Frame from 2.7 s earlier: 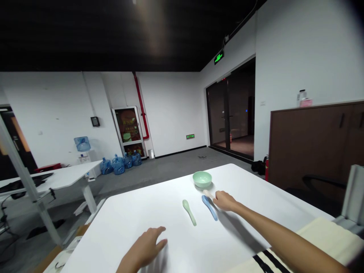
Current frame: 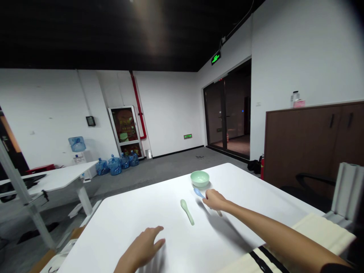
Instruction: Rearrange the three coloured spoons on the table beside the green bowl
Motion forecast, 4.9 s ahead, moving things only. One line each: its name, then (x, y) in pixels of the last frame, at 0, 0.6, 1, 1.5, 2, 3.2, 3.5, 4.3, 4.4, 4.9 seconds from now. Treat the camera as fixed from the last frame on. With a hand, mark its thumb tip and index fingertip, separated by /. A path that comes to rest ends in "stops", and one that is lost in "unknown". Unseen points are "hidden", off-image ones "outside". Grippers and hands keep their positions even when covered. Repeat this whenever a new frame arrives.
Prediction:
beige spoon: (217, 210) (217, 210) (217, 210) (217, 210) (213, 200) (207, 191) (201, 177) (200, 180) (200, 180) (202, 183)
blue spoon: (201, 196) (212, 188) (224, 194) (224, 195) (221, 193) stops
right hand: (205, 200)/(209, 204) (215, 193)/(218, 195) (228, 197)/(229, 197) (229, 200)/(229, 199) (215, 207)/(219, 206) (212, 195)/(216, 198) (206, 180)/(209, 182) unknown

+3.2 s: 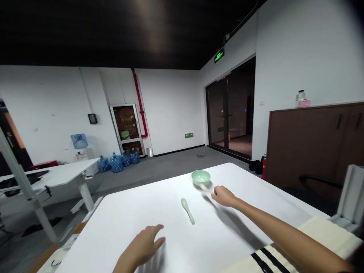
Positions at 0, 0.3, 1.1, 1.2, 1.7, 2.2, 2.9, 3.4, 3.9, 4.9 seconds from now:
beige spoon: (209, 191) (202, 177) (201, 179) (201, 180) (202, 182) (202, 182) (204, 178) (205, 174) (220, 196) (230, 203)
right hand: (213, 195)/(217, 198) (207, 179)/(210, 181) unknown

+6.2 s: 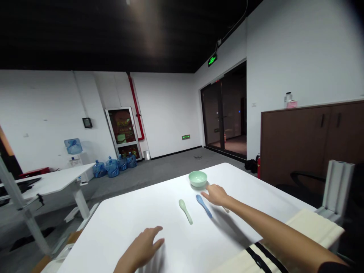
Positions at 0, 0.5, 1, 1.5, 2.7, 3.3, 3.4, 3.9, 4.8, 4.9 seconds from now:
beige spoon: (225, 209) (225, 209) (225, 209) (219, 197) (200, 180) stops
right hand: (203, 193)/(207, 193) (213, 200)/(213, 188) (215, 193)/(218, 192) (224, 207)/(223, 203) (201, 181)/(203, 180) (208, 184)/(209, 179) (212, 192)/(213, 183) (214, 197)/(215, 188) (202, 177)/(204, 177) (201, 178)/(202, 177)

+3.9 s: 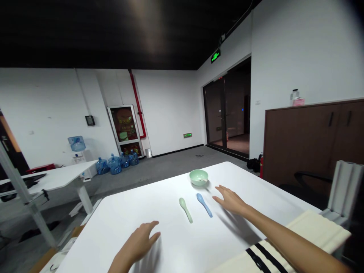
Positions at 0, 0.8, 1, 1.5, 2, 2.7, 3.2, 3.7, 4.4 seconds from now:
beige spoon: (202, 180) (202, 180) (200, 179) (197, 179) (189, 191) (186, 203) (185, 202) (185, 206) (185, 206)
green spoon: (185, 209) (185, 209) (185, 209) (185, 209) (185, 209) (185, 209) (185, 209) (183, 207) (213, 192)
right hand: (214, 196)/(215, 187) (202, 176)/(204, 176) (201, 177)/(203, 176) (197, 179)/(200, 176) (194, 196)/(196, 199) (194, 210)/(193, 210) (191, 207)/(191, 206) (187, 214)/(185, 206) (218, 196)/(219, 195)

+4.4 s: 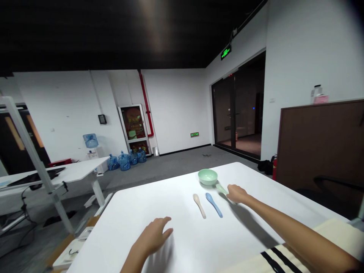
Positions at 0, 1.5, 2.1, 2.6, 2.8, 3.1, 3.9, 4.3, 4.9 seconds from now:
beige spoon: (199, 205) (199, 205) (199, 205) (199, 205) (198, 201) (195, 199) (205, 184) (208, 178) (209, 180)
right hand: (229, 196)/(230, 195) (220, 194)/(221, 184) (221, 198)/(222, 189) (205, 198)/(211, 200) (200, 207)/(203, 206) (201, 207)/(202, 205) unknown

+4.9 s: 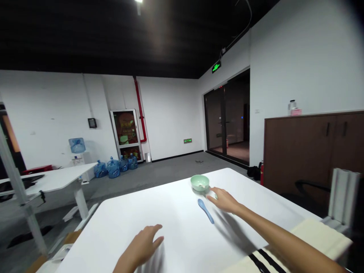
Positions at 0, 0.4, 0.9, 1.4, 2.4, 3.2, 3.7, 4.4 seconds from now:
beige spoon: (202, 187) (202, 187) (202, 187) (200, 186) (209, 200) (210, 205) stops
blue spoon: (205, 210) (205, 210) (205, 210) (205, 210) (205, 210) (205, 210) (205, 208) (192, 211)
right hand: (208, 196)/(208, 191) (210, 204)/(211, 196) (202, 183)/(206, 185) (202, 187)/(203, 184) (213, 207)/(215, 208) (213, 210)/(215, 208) (208, 214)/(208, 208) (196, 220)/(198, 218)

